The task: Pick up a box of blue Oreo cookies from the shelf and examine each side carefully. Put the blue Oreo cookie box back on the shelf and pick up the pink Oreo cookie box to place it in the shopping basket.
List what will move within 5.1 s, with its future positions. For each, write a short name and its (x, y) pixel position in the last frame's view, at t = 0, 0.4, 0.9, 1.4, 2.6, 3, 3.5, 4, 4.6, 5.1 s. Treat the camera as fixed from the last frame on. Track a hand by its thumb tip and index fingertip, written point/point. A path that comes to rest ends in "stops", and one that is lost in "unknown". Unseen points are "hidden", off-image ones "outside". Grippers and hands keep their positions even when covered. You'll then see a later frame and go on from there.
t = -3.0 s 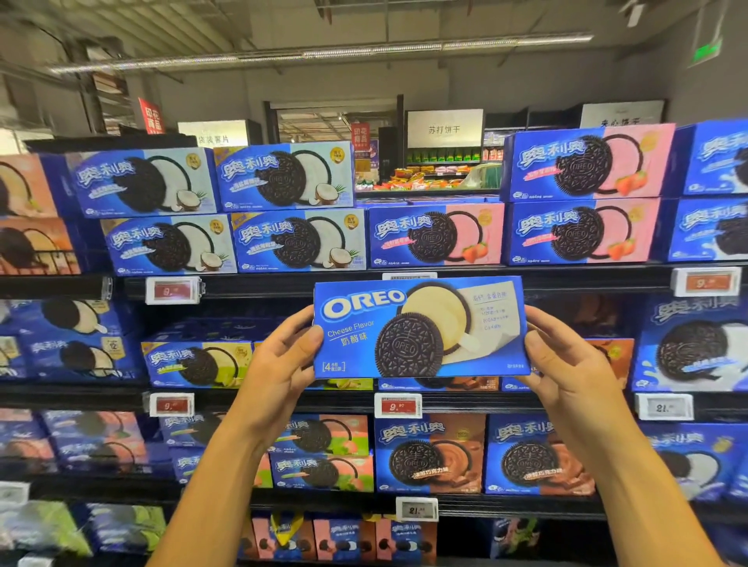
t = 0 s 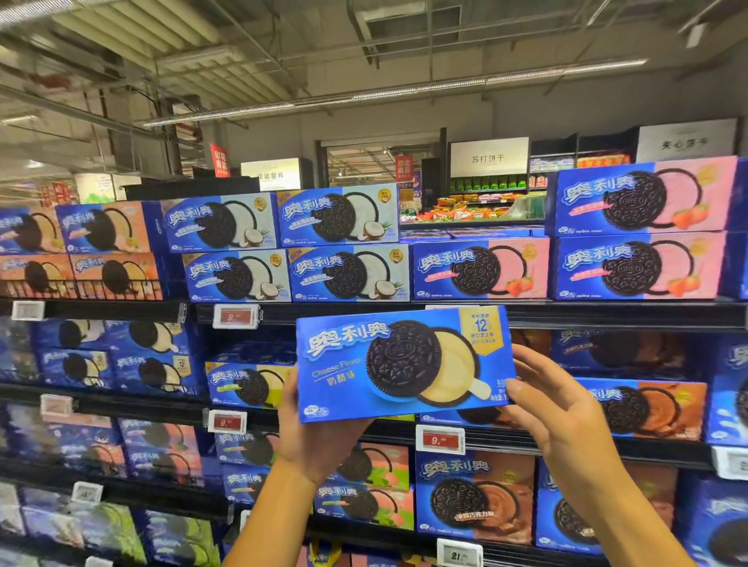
blue cheese-flavor Oreo box: (404, 362) (435, 327) (475, 216) (476, 205) (470, 207) stops
left hand: (317, 361)/(360, 342) (336, 332)/(347, 317) (408, 231)/(398, 210) (424, 213)/(414, 198) (420, 214)/(407, 201) (423, 217)/(407, 208) (423, 219)/(406, 200) (515, 225)/(510, 204) (618, 217)/(592, 189) (613, 208)/(575, 185)
right hand: (515, 387)/(509, 349) (531, 348)/(532, 313) (553, 233)/(558, 218) (543, 219)/(551, 212) (536, 215)/(544, 205) (536, 218)/(549, 205) (537, 218)/(545, 211) (659, 217)/(665, 198) (720, 214)/(742, 183) (718, 204)/(717, 182)

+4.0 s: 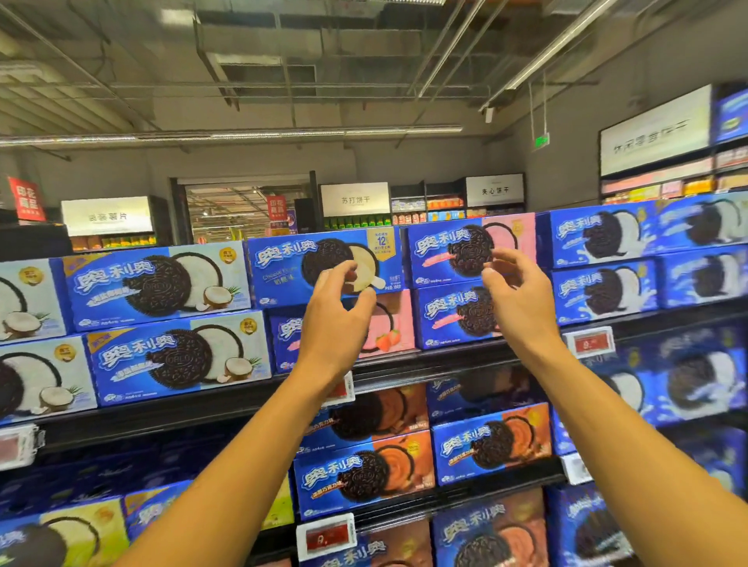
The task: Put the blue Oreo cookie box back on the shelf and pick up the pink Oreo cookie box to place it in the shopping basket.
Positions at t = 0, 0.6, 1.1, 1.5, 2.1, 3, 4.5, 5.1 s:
pink strawberry Oreo box: (472, 249) (486, 247) (489, 244) (522, 251) (526, 338) (526, 518) (558, 560) outside
left hand: (373, 284)/(366, 261) (461, 268)/(437, 242) (456, 260)/(423, 239) (471, 277)/(447, 232) (446, 386)/(407, 348) outside/(350, 522) (475, 556)/(443, 497) (595, 465)/(594, 485)
right hand: (492, 268)/(493, 251) (531, 259)/(540, 233) (529, 252)/(525, 234) (564, 252)/(565, 235) (576, 355)/(581, 311) (610, 534)/(623, 455) (629, 553)/(614, 547) outside

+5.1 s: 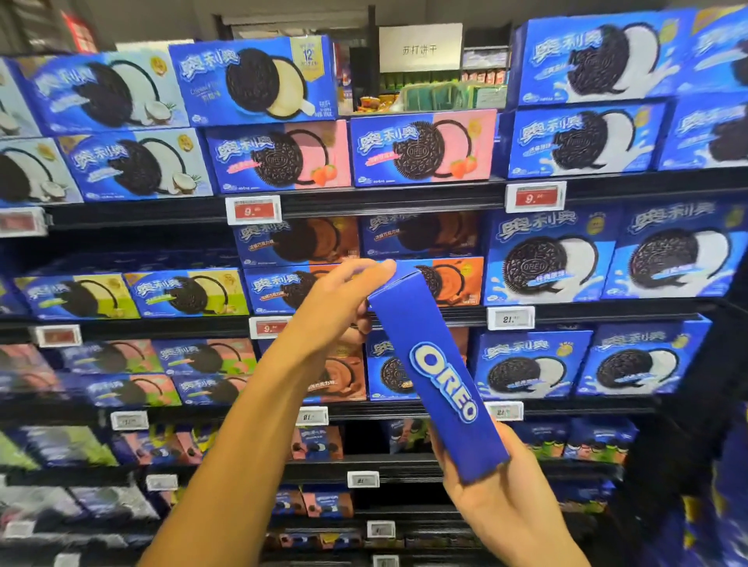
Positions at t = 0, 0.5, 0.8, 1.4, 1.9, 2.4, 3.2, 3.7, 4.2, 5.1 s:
pink strawberry Oreo box: (438, 372) (435, 360) (424, 358) (421, 339) (405, 338) (356, 336) (291, 362) (345, 378) (518, 536) outside
left hand: (398, 262)/(401, 282) (397, 246)/(396, 276) (378, 252)/(389, 267) (334, 314)/(337, 288) (347, 357)/(357, 342) (279, 335)/(284, 307) (190, 319)/(199, 292) (230, 359)/(249, 338) (439, 481)/(446, 465) outside
right hand: (474, 416)/(447, 406) (484, 405)/(451, 402) (485, 402)/(454, 391) (523, 358)/(514, 325) (397, 386)/(451, 284) (415, 418)/(432, 332) (335, 468)/(339, 399) (447, 421)/(443, 381) outside outside

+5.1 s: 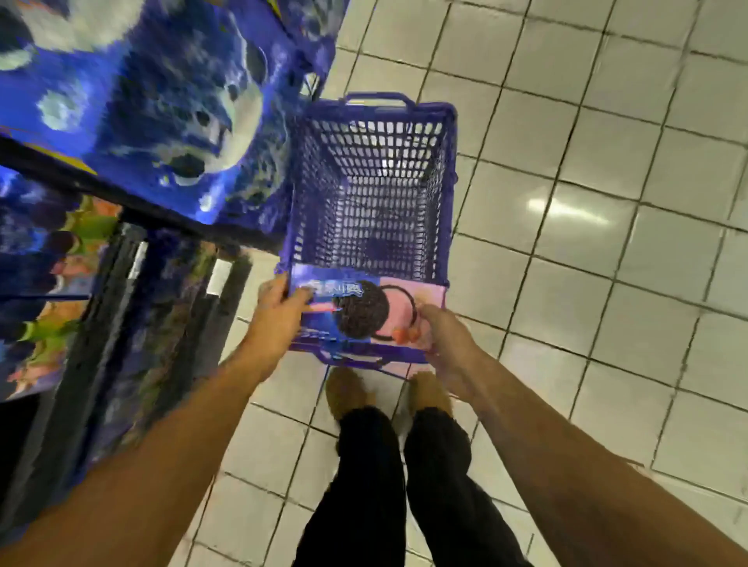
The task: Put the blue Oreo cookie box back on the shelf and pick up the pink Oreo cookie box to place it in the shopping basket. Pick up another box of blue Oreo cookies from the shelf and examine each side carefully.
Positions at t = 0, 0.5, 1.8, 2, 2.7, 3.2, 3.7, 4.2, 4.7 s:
pink strawberry Oreo box: (367, 307) (369, 289) (328, 421) (328, 421) hidden hidden hidden hidden hidden
left hand: (309, 287)/(314, 274) (347, 262)/(347, 255) unknown
right hand: (410, 314)/(402, 311) (392, 294)/(389, 299) unknown

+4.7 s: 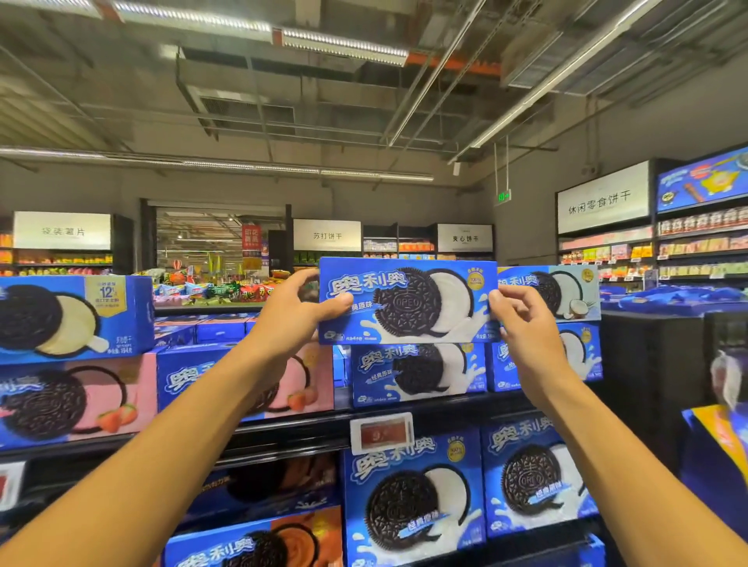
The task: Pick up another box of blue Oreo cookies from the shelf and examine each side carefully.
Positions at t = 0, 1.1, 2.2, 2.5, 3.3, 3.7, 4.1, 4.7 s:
blue original-flavor Oreo box: (408, 302) outside outside outside outside outside outside outside
left hand: (348, 295)/(337, 274) outside outside outside outside outside outside outside
right hand: (492, 292)/(491, 291) outside outside outside outside outside outside outside

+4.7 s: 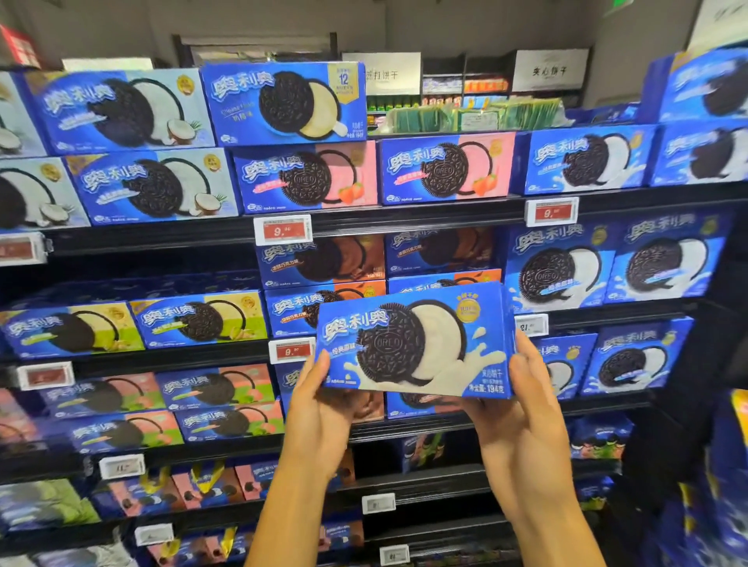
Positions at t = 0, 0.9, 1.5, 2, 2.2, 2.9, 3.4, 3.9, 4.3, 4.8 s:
blue original-flavor Oreo box: (415, 341) (512, 316) (532, 306) (519, 302) (495, 314) (507, 309) (490, 300) (510, 304) (515, 299) (521, 307)
left hand: (329, 354)/(338, 335) (544, 311)/(515, 269) (477, 311)/(474, 276) (428, 304)/(438, 302) (422, 301)/(419, 293) (444, 293)/(425, 249) (410, 282)/(396, 273) (418, 290)/(419, 279) (416, 292)/(420, 293) (426, 300)/(429, 294)
right hand: (512, 355)/(499, 322) (518, 365)/(483, 355) (583, 340)/(563, 326) (567, 344)/(609, 284) (551, 355)/(583, 297) (526, 357)/(564, 310) (528, 347)/(555, 304) (566, 325)/(547, 313) (620, 304)/(563, 292) (612, 315)/(578, 298)

